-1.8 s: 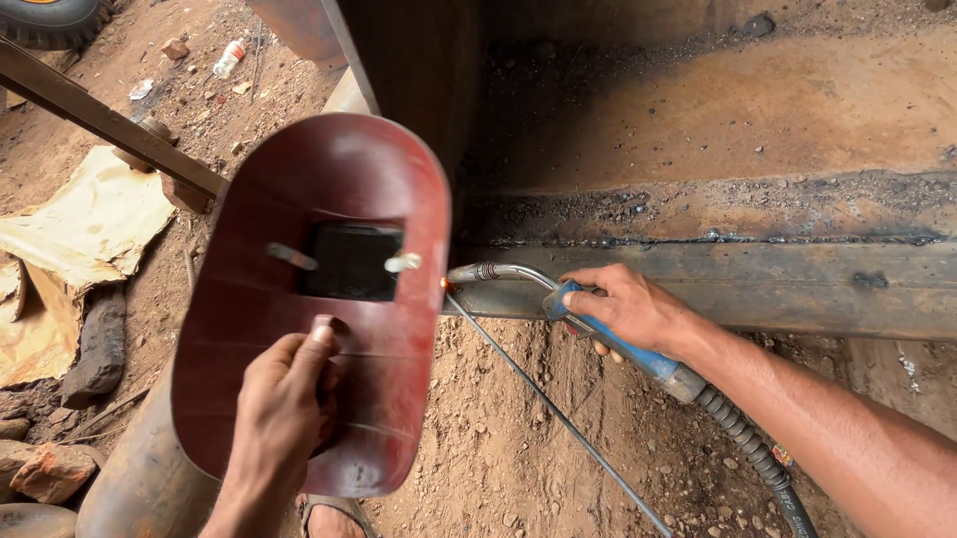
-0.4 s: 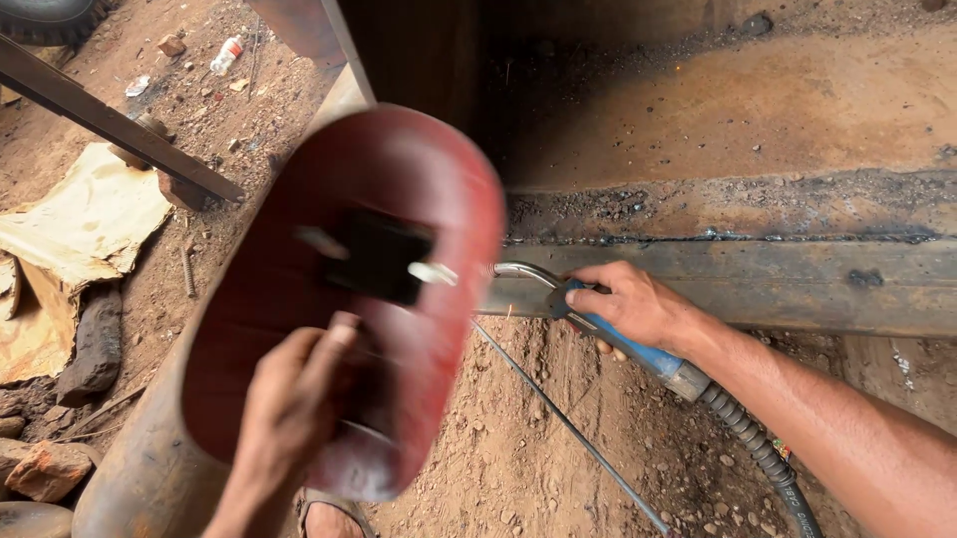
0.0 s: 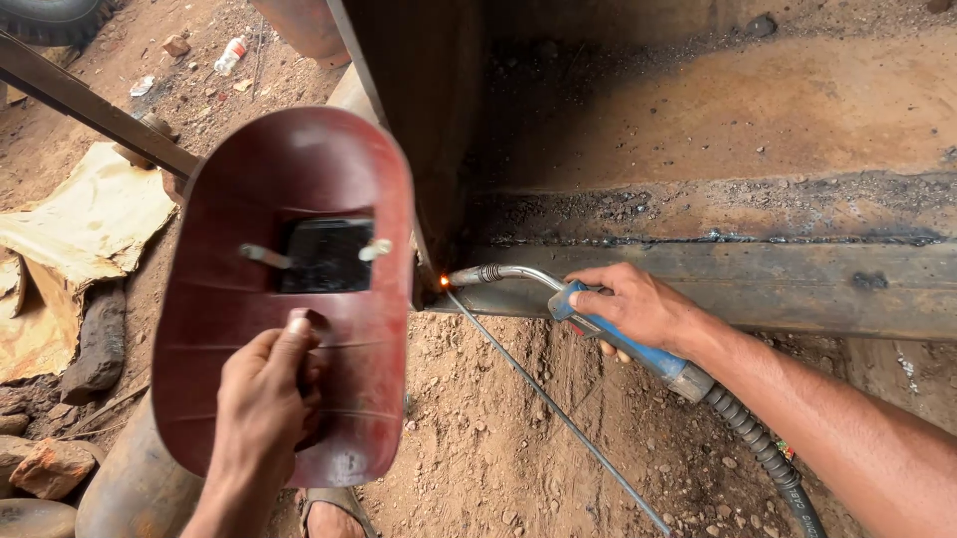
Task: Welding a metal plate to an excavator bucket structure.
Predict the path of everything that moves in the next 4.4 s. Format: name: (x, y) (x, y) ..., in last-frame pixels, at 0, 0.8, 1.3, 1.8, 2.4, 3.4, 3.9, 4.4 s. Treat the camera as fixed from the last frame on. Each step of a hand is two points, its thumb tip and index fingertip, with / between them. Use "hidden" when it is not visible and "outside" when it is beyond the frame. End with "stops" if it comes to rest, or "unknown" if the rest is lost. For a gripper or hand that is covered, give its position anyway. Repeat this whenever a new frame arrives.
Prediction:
red handheld welding shield: (287, 296) (430, 352) (421, 348) (178, 469) (71, 477) (239, 343) (247, 334) (373, 387)
blue-handled MIG welding torch: (601, 321) (626, 344) (660, 362) (729, 309) (632, 381) (525, 426) (533, 419) (555, 467)
left hand: (295, 317)/(317, 345) (417, 371)/(394, 397) (408, 369)/(391, 391) (200, 463)/(228, 484) (96, 486)/(142, 505) (257, 365)/(283, 387) (264, 362)/(287, 384) (354, 403)/(357, 414)
right hand: (570, 299)/(559, 289) (618, 314)/(582, 320) (596, 298)/(575, 298) (657, 288)/(671, 288) (579, 406)/(591, 351) (505, 377)/(506, 415) (520, 369)/(509, 411) (524, 387)/(518, 424)

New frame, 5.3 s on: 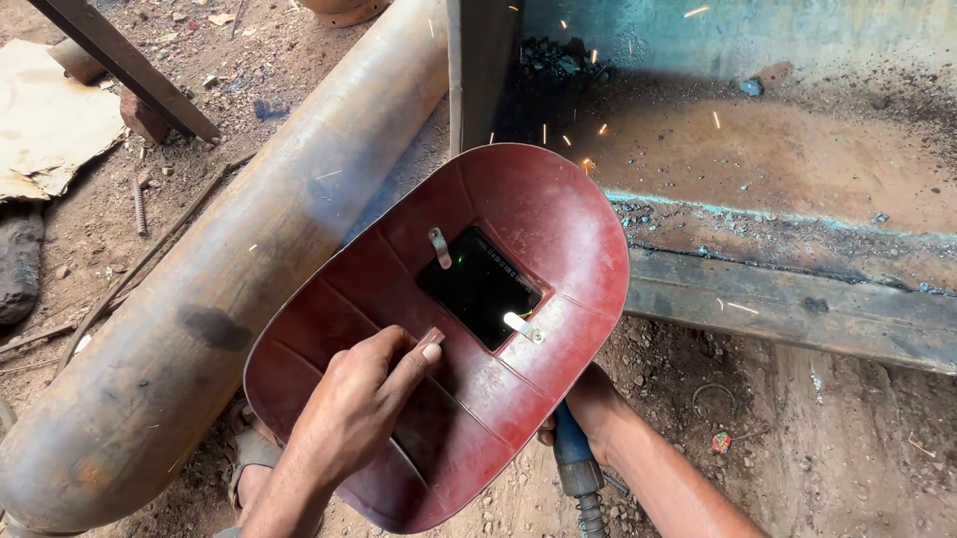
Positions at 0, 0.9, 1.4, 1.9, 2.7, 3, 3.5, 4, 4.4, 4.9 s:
red handheld welding shield: (440, 335) (444, 334) (446, 333) (448, 331) (63, 467) outside (207, 373) (217, 353) (319, 367) (392, 398)
blue-handled MIG welding torch: (570, 438) (572, 439) (573, 440) (574, 439) (589, 377) (590, 424) (546, 415) (526, 414) (525, 420) (545, 477)
left hand: (439, 342)/(417, 366) (436, 344)/(416, 363) (437, 343)/(417, 362) (439, 338)/(417, 365) (130, 479)/outside (30, 480)/(82, 522) (221, 361)/(239, 413) (231, 344)/(251, 393) (311, 361)/(308, 403) (373, 401)/(361, 430)
right hand: (537, 365)/(535, 389) (539, 364)/(537, 391) (537, 366)/(536, 393) (541, 362)/(537, 391) (557, 335)/(569, 361) (563, 408)/(571, 418) (536, 370)/(526, 407) (515, 372)/(508, 409) (515, 370)/(506, 409) (522, 389)/(516, 387)

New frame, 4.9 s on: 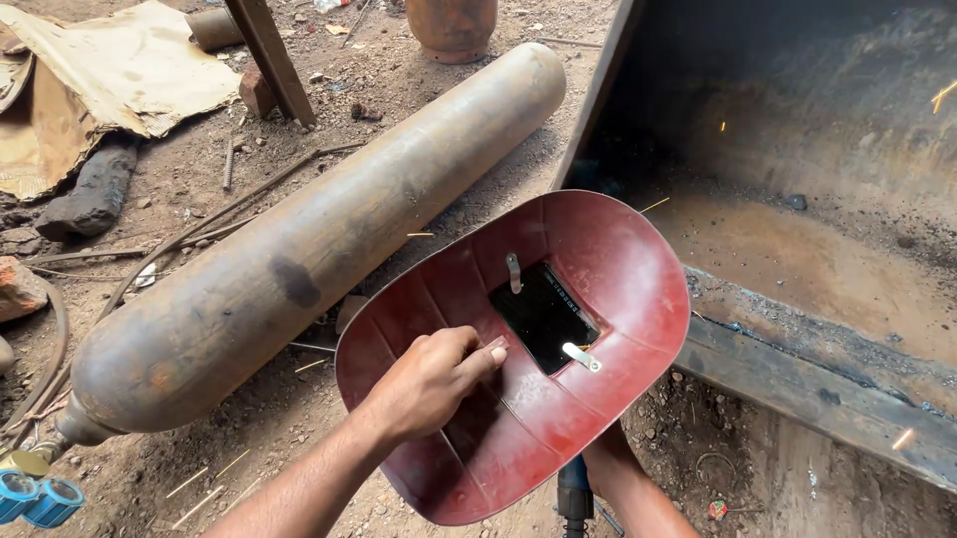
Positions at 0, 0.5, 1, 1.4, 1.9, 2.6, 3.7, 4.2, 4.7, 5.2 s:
red handheld welding shield: (511, 354) (508, 356) (511, 355) (511, 355) (512, 357) (513, 356) (396, 273) (409, 274) (421, 280) (509, 345)
blue-handled MIG welding torch: (573, 481) (574, 481) (575, 482) (576, 481) (576, 483) (574, 482) (579, 413) (580, 412) (578, 413) (582, 463)
left hand: (502, 350)/(474, 376) (499, 350)/(473, 374) (501, 348)/(476, 375) (501, 347)/(476, 375) (500, 349)/(476, 375) (502, 348)/(478, 374) (410, 280)/(414, 308) (419, 281)/(424, 308) (428, 283)/(430, 318) (504, 339)/(480, 363)
right hand: (568, 398)/(558, 397) (571, 397)/(563, 395) (569, 398)/(562, 397) (569, 398)/(563, 397) (566, 399)/(562, 401) (565, 401)/(561, 402) (584, 373)/(563, 403) (579, 371)/(562, 404) (575, 372)/(560, 405) (578, 387)/(561, 409)

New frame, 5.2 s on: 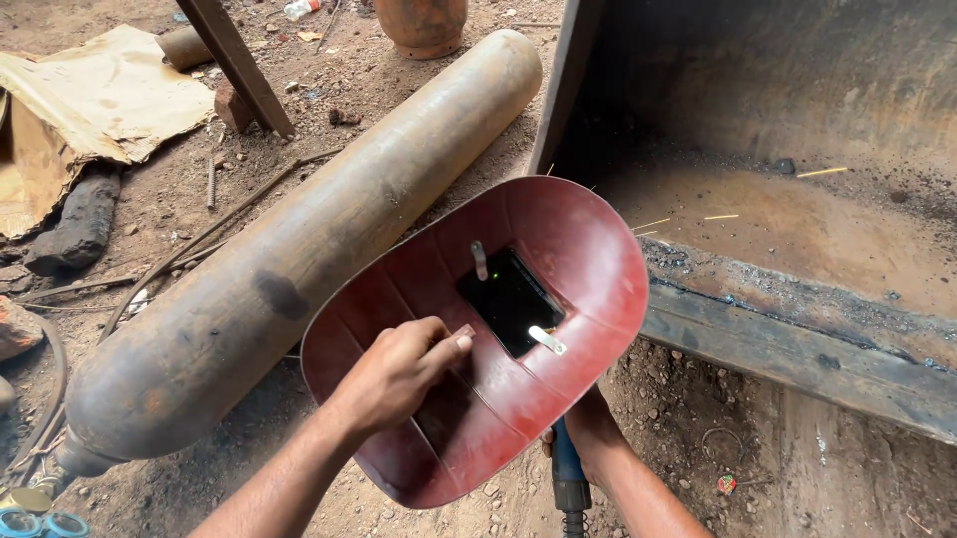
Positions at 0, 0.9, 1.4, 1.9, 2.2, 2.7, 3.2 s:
red handheld welding shield: (474, 339) (467, 341) (392, 278) (364, 272) (379, 280) (479, 342) (475, 339)
blue-handled MIG welding torch: (565, 451) (565, 450) (561, 404) (566, 398) (564, 401) (570, 454) (568, 451)
left hand: (466, 334)/(447, 360) (464, 336)/(441, 365) (404, 284)/(387, 323) (373, 276)/(380, 311) (386, 279)/(385, 319) (471, 341)/(450, 354) (465, 339)/(446, 359)

